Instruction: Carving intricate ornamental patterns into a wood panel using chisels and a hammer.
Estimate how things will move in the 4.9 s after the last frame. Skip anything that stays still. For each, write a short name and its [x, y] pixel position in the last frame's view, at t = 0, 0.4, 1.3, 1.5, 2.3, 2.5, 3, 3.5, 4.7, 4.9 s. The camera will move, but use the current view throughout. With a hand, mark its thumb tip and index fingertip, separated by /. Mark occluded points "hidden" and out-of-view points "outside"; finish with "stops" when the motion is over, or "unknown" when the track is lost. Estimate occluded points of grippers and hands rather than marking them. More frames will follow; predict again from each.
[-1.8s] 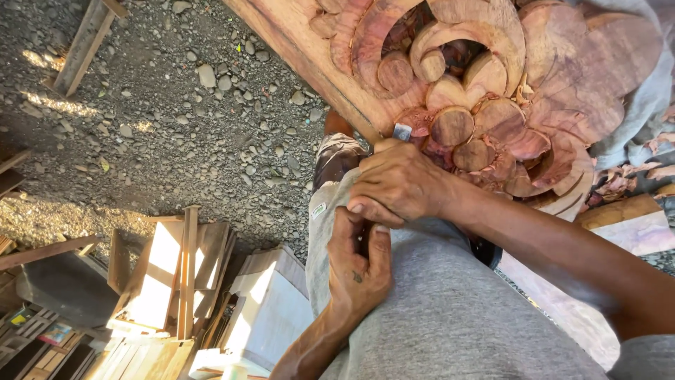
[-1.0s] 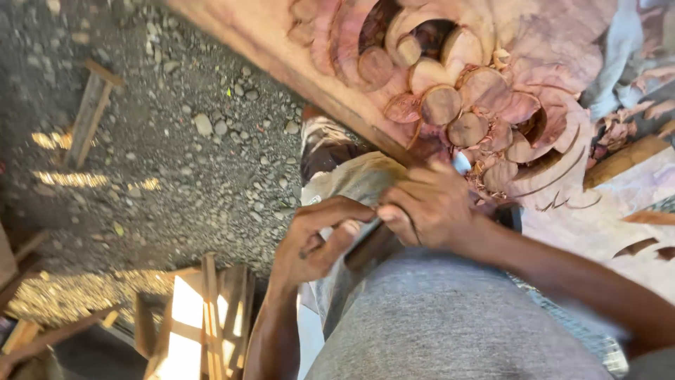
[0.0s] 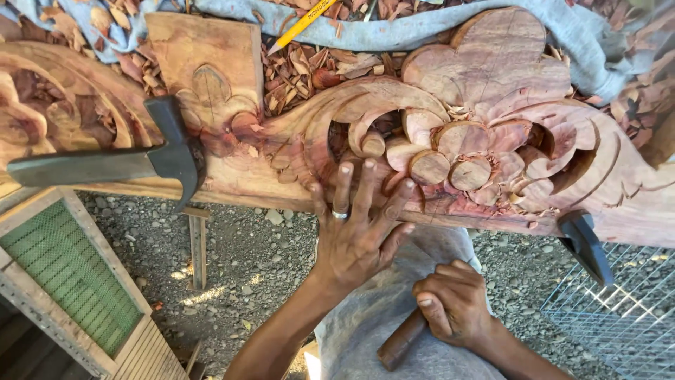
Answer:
short chisel with reddish-brown handle: [427, 315] [398, 258] [390, 252] [389, 253] [376, 227] [377, 230] [383, 242] stops
left hand: [412, 227]/[412, 186] [403, 306]/[395, 286] [409, 288]/[400, 275] [408, 288]/[397, 274] [394, 255]/[384, 248] [390, 263]/[383, 254] [400, 277]/[393, 268] [399, 269]/[385, 257] [398, 271]/[389, 264] [400, 269]/[388, 254]
right hand: [420, 293]/[423, 296] [381, 295]/[398, 267] [377, 273]/[395, 264] [376, 276]/[393, 266] [350, 251]/[369, 243] [356, 250]/[372, 241] [364, 260]/[383, 252] [352, 261]/[371, 254] [360, 262]/[376, 254] [359, 258]/[377, 253]

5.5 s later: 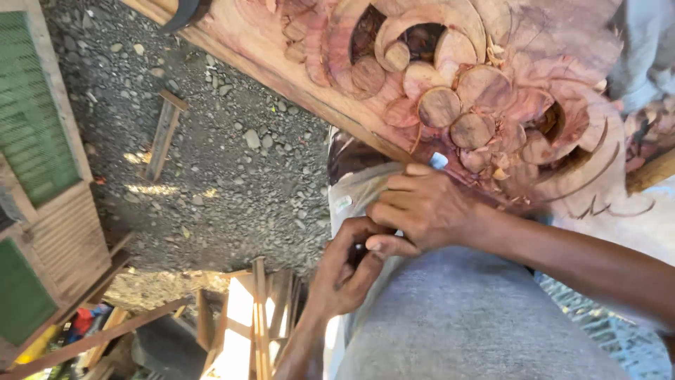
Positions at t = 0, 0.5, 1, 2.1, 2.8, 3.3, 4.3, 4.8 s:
short chisel with reddish-brown handle: [392, 214] [415, 264] [404, 243] [534, 62] outside hidden hidden hidden
left hand: [378, 249]/[376, 233] [409, 176]/[428, 136] [433, 155]/[482, 100] outside [203, 96]/[238, 74] [277, 180]/[291, 149] [236, 128]/[244, 80] [243, 248]/[262, 196]
right hand: [369, 235]/[383, 212] [407, 246]/[411, 235] [409, 219]/[401, 220] [536, 82]/[533, 53] outside outside outside [348, 219]/[366, 152]

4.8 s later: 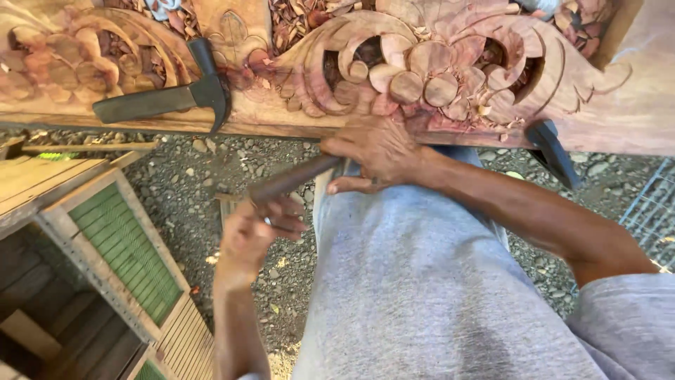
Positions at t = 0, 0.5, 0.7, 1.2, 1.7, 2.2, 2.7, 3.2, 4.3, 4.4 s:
flat chisel with long dark handle: [316, 169] [346, 188] [349, 186] [350, 181] [349, 173] [344, 163] [335, 152] [394, 75] outside outside
black claw hammer: [179, 98] [179, 98] [179, 98] [179, 98] [179, 98] [179, 98] [179, 98] [179, 98] [192, 84] [193, 76]
left hand: [268, 228]/[279, 206] [340, 224]/[334, 194] [345, 221]/[341, 198] [344, 216]/[341, 194] [338, 206]/[337, 183] [327, 190]/[331, 167] [306, 166]/[311, 154] [176, 112]/[150, 83] [208, 99]/[177, 69] [210, 94]/[184, 65]
right hand: [331, 193]/[324, 148] [351, 216]/[349, 180] [361, 225]/[356, 179] [357, 213]/[359, 177] [352, 204]/[358, 167] [341, 192]/[355, 155] [329, 180]/[355, 148] [401, 92]/[408, 77] unknown

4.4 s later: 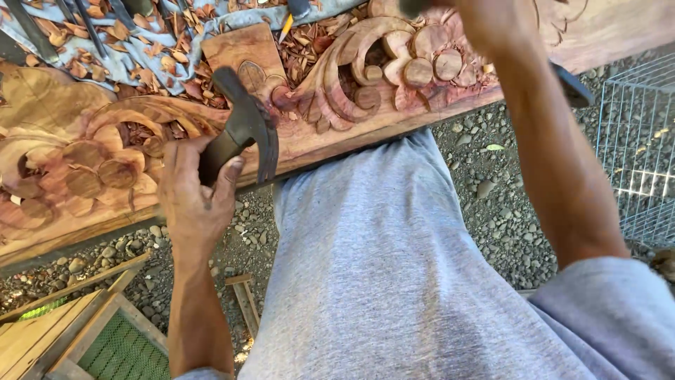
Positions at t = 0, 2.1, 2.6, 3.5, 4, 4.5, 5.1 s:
gouge with long light-brown handle: [422, 6] hidden hidden hidden [512, 111] [414, 92] hidden
black claw hammer: [224, 148] hidden [417, 94] [412, 126] [237, 211] [279, 184] [385, 153]
right hand: [442, 9]/outside [400, 148]/[400, 133] [431, 97]/[435, 84] [402, 154]/[403, 132] [455, 123]/[464, 117] [400, 118]/[393, 109] [415, 118]/[422, 106]

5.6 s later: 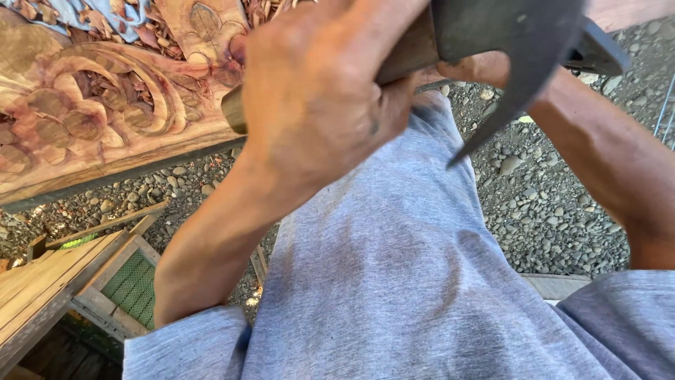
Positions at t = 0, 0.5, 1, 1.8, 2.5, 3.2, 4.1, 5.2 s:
black claw hammer: [417, 47] [413, 73] [419, 50] [453, 69] [451, 68] [451, 52] [216, 134] [216, 120]
left hand: [409, 70]/outside [415, 64]/outside [406, 61]/outside [426, 82]/[475, 7] [431, 47]/outside [443, 46]/outside [241, 137]/[218, 125] [251, 148]/[241, 127]
right hand: [437, 83]/[428, 46] [441, 133]/[396, 66] [431, 87]/[424, 50] [434, 55]/[440, 45] [420, 62]/[426, 30] [411, 78]/[412, 41] [481, 76]/[491, 61] [469, 55]/[480, 51]

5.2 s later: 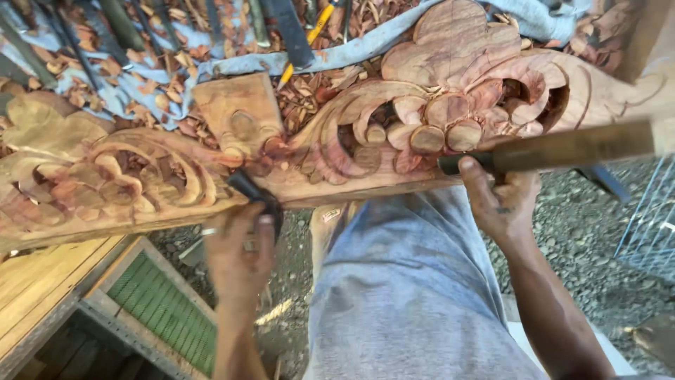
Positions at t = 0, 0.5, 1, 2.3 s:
black claw hammer: [245, 216] [207, 260] [183, 240] [170, 137]
carved wooden panel: [362, 156] [362, 156] [362, 156] [368, 134]
left hand: [272, 225]/[265, 208] [260, 258]/[221, 225] [246, 234]/[203, 203] [322, 155]/[296, 120]
right hand: [468, 161]/[479, 157] outside unknown

